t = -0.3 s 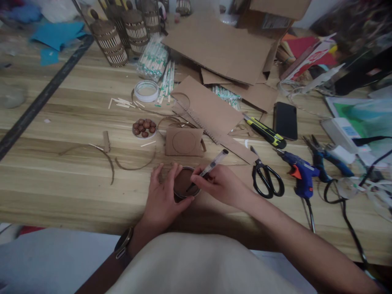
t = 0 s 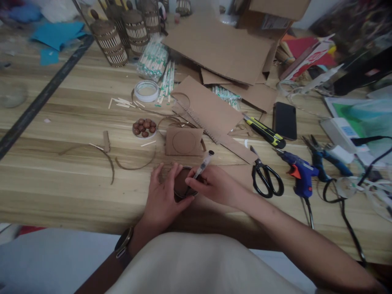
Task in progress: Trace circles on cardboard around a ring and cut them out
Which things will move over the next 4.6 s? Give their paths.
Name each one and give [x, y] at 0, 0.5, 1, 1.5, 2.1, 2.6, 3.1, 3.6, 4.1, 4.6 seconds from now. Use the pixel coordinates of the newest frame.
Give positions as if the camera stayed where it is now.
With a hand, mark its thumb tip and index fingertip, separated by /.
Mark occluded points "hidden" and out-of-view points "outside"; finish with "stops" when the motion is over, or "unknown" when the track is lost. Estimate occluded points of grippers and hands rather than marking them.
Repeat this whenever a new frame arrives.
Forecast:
black and clear pen: [200, 171] [233, 170] [210, 184] [210, 184] [202, 168] [201, 161] [192, 163] [214, 151] [210, 180] [208, 177]
right hand: [186, 180]/[190, 189] [205, 166]/[200, 168] [198, 185]/[194, 178] [200, 183]/[194, 179] [191, 178]/[192, 184] [192, 174]/[201, 181] [188, 178]/[194, 184] [195, 161]/[195, 165] [194, 184]/[189, 184] [192, 179]/[186, 178]

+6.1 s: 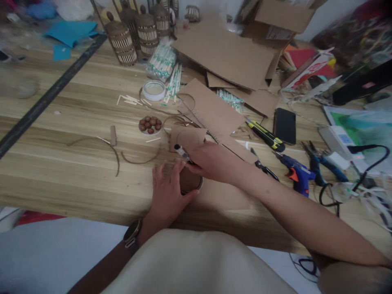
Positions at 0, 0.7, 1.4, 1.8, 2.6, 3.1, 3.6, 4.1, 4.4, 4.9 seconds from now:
black and clear pen: hidden [197, 157] [220, 161] [211, 168] [217, 172] [208, 170] [214, 173] [209, 173] [210, 173] [213, 173]

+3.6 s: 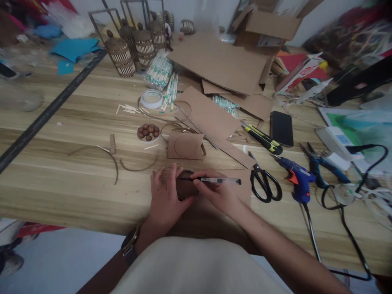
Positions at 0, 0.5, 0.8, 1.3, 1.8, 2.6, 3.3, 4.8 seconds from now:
thin tape-roll ring: [186, 185] [186, 186] [185, 186] [185, 186] [186, 187] [186, 186] [185, 186] [152, 160]
black and clear pen: [211, 180] [206, 179] [206, 179] [209, 179] [206, 183] [204, 180] [204, 182] [228, 190]
left hand: [189, 194]/[177, 163] [190, 194]/[177, 163] [190, 194]/[177, 163] [191, 194]/[177, 163] [189, 194]/[177, 164] [191, 194]/[177, 164] [193, 193]/[177, 164] [153, 173]/[152, 175]
right hand: [195, 180]/[190, 181] [190, 179]/[186, 181] [190, 179]/[185, 181] [191, 182]/[187, 187] [188, 185]/[185, 190] [187, 181]/[182, 185] [189, 188]/[188, 194] [216, 187]/[212, 178]

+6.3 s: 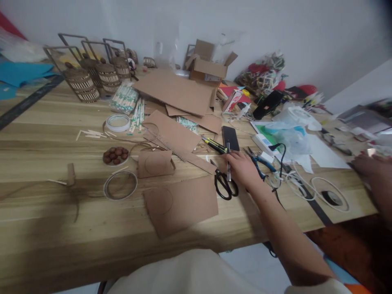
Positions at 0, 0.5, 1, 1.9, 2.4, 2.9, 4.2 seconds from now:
black and clear pen: [228, 162] [214, 160] [217, 158] stops
black-handled scissors: [224, 181] [224, 181] [221, 181] [241, 195] [192, 212] [208, 187] hidden
small cardboard piece with traced circle: [154, 163] [154, 163] [154, 163] [158, 161] [161, 144] [150, 162] [172, 184]
right hand: [228, 162]/[221, 157] [224, 162]/[213, 156] [228, 183]/[223, 179] [241, 197]/[235, 186] [198, 215]/[186, 200] [197, 185]/[198, 177] unknown

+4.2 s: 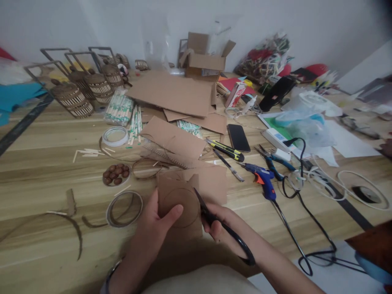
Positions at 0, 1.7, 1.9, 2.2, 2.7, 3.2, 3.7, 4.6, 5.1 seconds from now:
black-handled scissors: hidden [227, 235] [228, 236] [230, 236] [232, 237] [232, 236] [231, 239] [233, 246] [233, 245]
small cardboard piece with traced circle: [180, 205] [186, 219] [186, 220] [187, 221] [187, 224] [185, 225] [185, 228] [185, 233] [186, 234]
left hand: [181, 199]/[172, 182] [188, 214]/[181, 196] [188, 212]/[181, 196] [187, 213]/[182, 195] [188, 216]/[181, 194] [189, 216]/[183, 195] [189, 220]/[184, 200] [188, 224]/[181, 200] [189, 226]/[182, 200]

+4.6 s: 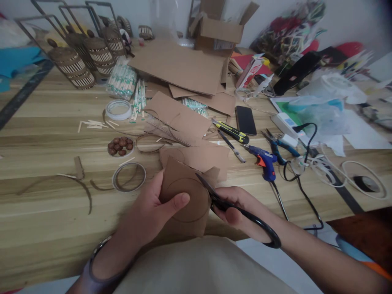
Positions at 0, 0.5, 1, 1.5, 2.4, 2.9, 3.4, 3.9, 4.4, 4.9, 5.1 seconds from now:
black-handled scissors: [232, 207] [231, 207] [227, 212] [227, 212] [229, 214] [229, 212] stops
small cardboard piece with traced circle: [186, 198] [187, 198] [184, 202] [184, 204] [185, 207] [186, 206] stops
left hand: [190, 188]/[184, 171] [191, 190]/[184, 170] [190, 192]/[189, 182] unknown
right hand: [234, 217]/[233, 219] [233, 217]/[227, 220] [225, 227]/[228, 221] [223, 232]/[225, 223] [222, 230]/[214, 227] [218, 227]/[215, 224] [214, 224]/[219, 223] [215, 218]/[217, 220] [222, 221]/[209, 210] [220, 221]/[212, 212] [219, 220]/[215, 212]

